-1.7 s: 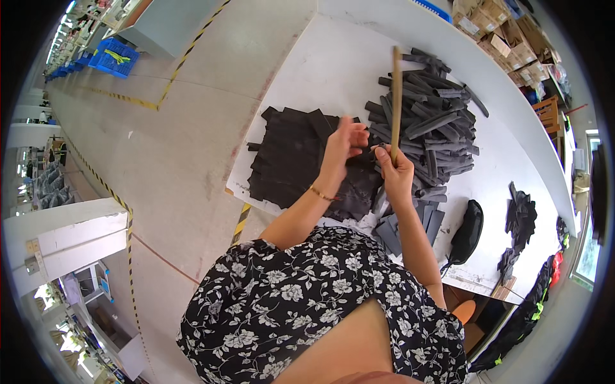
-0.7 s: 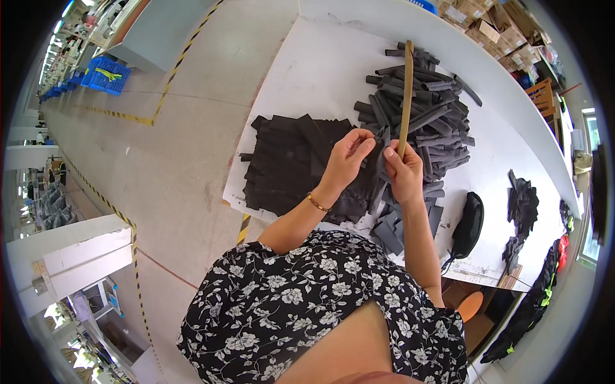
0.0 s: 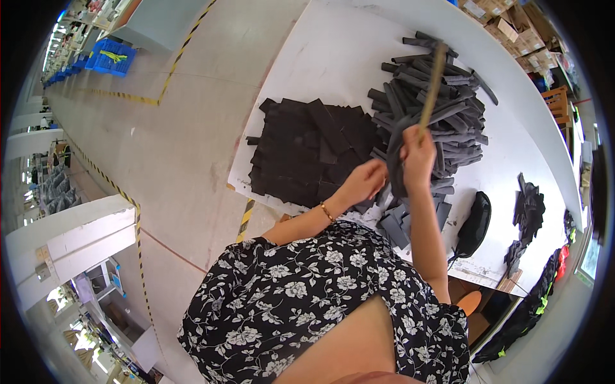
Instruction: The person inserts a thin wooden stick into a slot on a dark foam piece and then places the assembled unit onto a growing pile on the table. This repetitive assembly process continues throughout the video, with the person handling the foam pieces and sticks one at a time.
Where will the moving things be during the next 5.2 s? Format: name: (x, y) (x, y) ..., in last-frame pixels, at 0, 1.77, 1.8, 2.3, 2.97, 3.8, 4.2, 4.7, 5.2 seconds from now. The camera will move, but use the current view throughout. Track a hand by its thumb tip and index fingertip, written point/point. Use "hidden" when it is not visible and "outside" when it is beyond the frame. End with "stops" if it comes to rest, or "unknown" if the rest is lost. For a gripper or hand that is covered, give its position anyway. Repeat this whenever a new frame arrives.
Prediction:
thin wooden stick: (431, 94) (351, 175) (351, 176) (392, 139) (486, 91) (388, 122) (442, 91) (392, 167) (396, 165)
dark grey foam sleeve: hidden (333, 145) (334, 146) (364, 152) (423, 125) (384, 165) hidden hidden hidden
left hand: (388, 178)/(385, 185) (328, 123)/(337, 129) (326, 121)/(335, 128) (324, 111)/(340, 119) (389, 197)/(385, 210) (304, 74)/(320, 90) (367, 151)/(370, 147) (345, 133)/(346, 128) (347, 133)/(348, 127)
right hand: (407, 129)/(407, 133) (362, 197)/(360, 198) (362, 201)/(361, 203) (377, 179)/(383, 174) (451, 108)/(446, 108) (392, 156)/(392, 157) (451, 136)/(448, 133) (424, 195)/(421, 189) (426, 192)/(424, 187)

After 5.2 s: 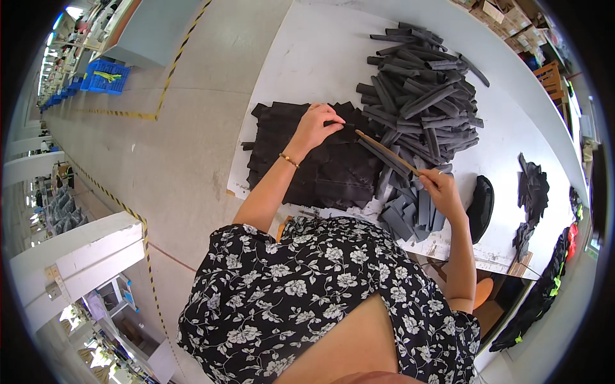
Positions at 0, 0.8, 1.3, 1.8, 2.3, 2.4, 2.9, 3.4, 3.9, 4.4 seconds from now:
thin wooden stick: (391, 155) (384, 155) (342, 136) (354, 132) (353, 165) (353, 166) (390, 117) (418, 46) (401, 49) (399, 76)
dark grey foam sleeve: (331, 122) (352, 129) (345, 143) (352, 138) (339, 135) (338, 136) (359, 138) (395, 130) (391, 134) (380, 137)
left hand: (341, 128)/(340, 123) (357, 136)/(358, 131) (341, 130)/(349, 127) (350, 128)/(352, 125) (337, 113)/(339, 114) (330, 110)/(332, 115) (318, 95)/(327, 99) (389, 148)/(390, 162) (382, 123)/(378, 113) (376, 121)/(377, 120)
right hand: (424, 178)/(422, 174) (409, 175)/(408, 164) (364, 171)/(363, 158) (368, 171)/(372, 161) (364, 188)/(360, 187) (368, 196)/(365, 197) (376, 159)/(381, 156) (408, 93)/(404, 95) (409, 100)/(408, 101) (395, 124)/(393, 124)

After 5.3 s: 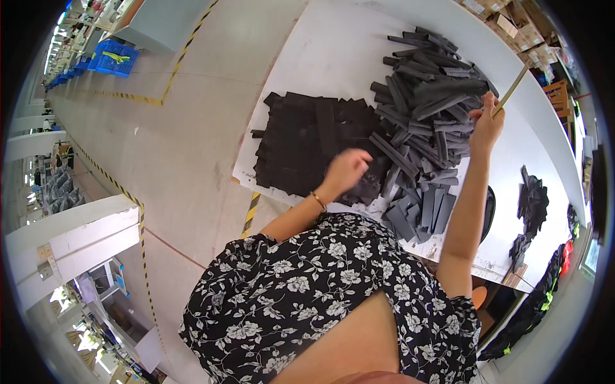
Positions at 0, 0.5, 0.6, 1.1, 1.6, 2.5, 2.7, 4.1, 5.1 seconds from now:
thin wooden stick: (510, 90) (378, 145) (374, 157) (362, 151) (349, 139) (385, 182) (356, 223) (444, 102) (396, 143)
dark grey foam sleeve: (327, 125) (324, 115) (322, 114) (329, 114) (346, 142) (369, 158) (316, 126) hidden hidden
left hand: (366, 163)/(365, 159) (322, 117)/(315, 117) (320, 113)/(311, 113) (330, 111)/(315, 109) (341, 122)/(349, 122) (359, 130)/(373, 138) (284, 92)/(291, 96) (359, 138)/(356, 131) (353, 132)/(348, 120)
right hand: (493, 95)/(485, 98) (401, 179)/(397, 177) (399, 189)/(396, 184) (387, 184)/(388, 177) (368, 170)/(364, 156) (393, 204)/(390, 212) (392, 247)/(393, 247) (450, 142)/(449, 141) (428, 164)/(427, 160)

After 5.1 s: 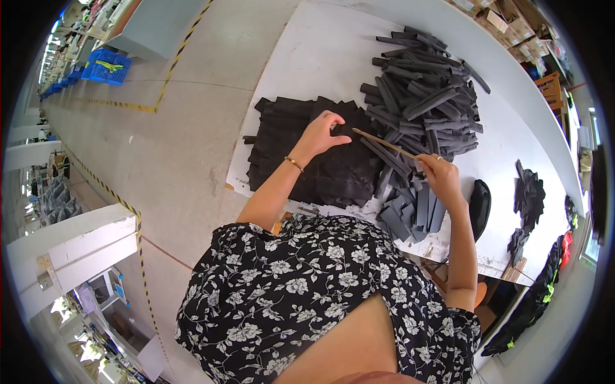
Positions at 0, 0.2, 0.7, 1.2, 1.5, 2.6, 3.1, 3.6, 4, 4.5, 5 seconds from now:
thin wooden stick: (389, 145) (392, 154) (405, 135) (398, 136) (360, 133) (354, 181) (336, 114) (453, 84) (427, 61) (443, 83) (501, 107)
dark grey foam sleeve: hidden hidden (326, 108) (327, 114) (361, 134) (328, 142) (346, 144) (404, 148) (413, 145) (400, 142) hidden
left hand: (346, 135)/(341, 123) (335, 123)/(321, 119) (335, 112)/(332, 109) (339, 117)/(338, 112) (382, 157)/(381, 152) (317, 109)/(323, 115) (320, 111)/(329, 116) (387, 170)/(386, 176) (381, 137)/(380, 132) (401, 152)/(403, 157) (357, 106)/(364, 92)
right hand: (422, 165)/(421, 161) (423, 172)/(422, 168) (439, 160)/(437, 154) (438, 158)/(436, 153) (395, 157)/(389, 143) (371, 212)/(368, 215) (357, 157)/(362, 146) (426, 125)/(422, 132) (432, 109)/(425, 118) (431, 118)/(423, 127) (486, 129)/(485, 126)

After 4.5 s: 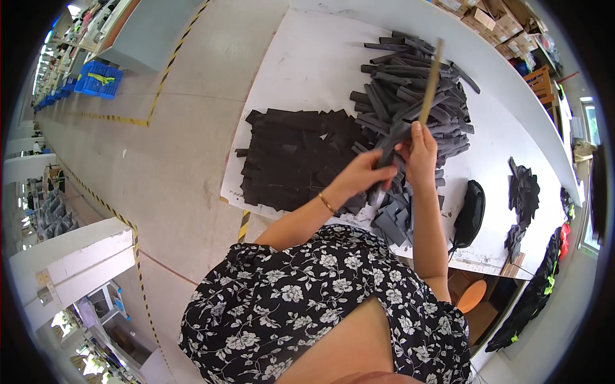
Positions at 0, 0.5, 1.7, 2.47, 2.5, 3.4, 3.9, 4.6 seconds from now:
thin wooden stick: (430, 86) (490, 106) (484, 124) (503, 104) (506, 104) (378, 155) (384, 159) (339, 128)
dark grey foam sleeve: hidden hidden hidden hidden hidden (338, 145) (332, 134) (343, 141)
left hand: (390, 158)/(393, 163) (345, 114)/(352, 99) (350, 135)/(351, 115) (327, 145)/(329, 134) (325, 146)/(326, 136) (354, 158)/(352, 155) (343, 136)/(342, 133) (339, 126)/(348, 126)
right hand: (419, 122)/(411, 132) (476, 128)/(475, 126) (466, 147)/(462, 152) (475, 125)/(478, 125) (474, 124)/(479, 124) (401, 177)/(400, 173) (411, 178)/(410, 174) (354, 161)/(356, 150)

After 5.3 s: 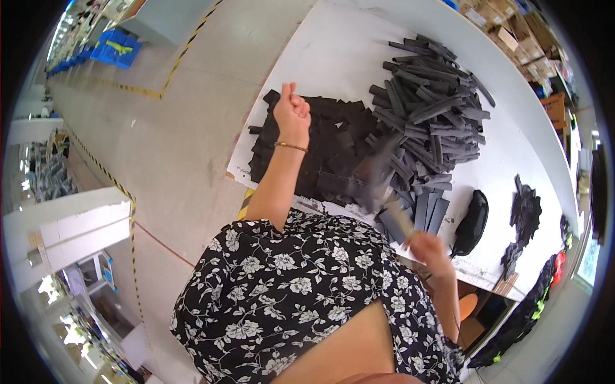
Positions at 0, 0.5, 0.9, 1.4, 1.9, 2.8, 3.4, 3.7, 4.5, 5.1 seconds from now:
thin wooden stick: (400, 218) (447, 140) (479, 59) (483, 47) (491, 79) (487, 91) (365, 166) (360, 172) (337, 168) (361, 137)
dark grey foam sleeve: (379, 165) (429, 95) (429, 95) (430, 93) (430, 121) (422, 124) hidden hidden hidden hidden
dark grey foam sleeve: hidden hidden hidden hidden hidden hidden (297, 146) (305, 143) (319, 145) (338, 143)
left hand: (284, 85)/(295, 86) (369, 110)/(378, 120) (368, 141)/(371, 145) (400, 102)/(392, 85) (403, 173)/(398, 186) (388, 179)/(386, 182) (307, 158)/(308, 153) (313, 147)/(315, 144) (314, 124)/(323, 125) (300, 106)/(313, 109)
right hand: (410, 240)/(406, 245) (433, 176)/(430, 178) (468, 90)/(473, 90) (469, 80)/(466, 83) (465, 89)/(456, 90) (457, 95)/(449, 99) (395, 187)/(392, 185) (391, 191)/(389, 187) (349, 185)/(352, 182) (367, 185)/(371, 176)

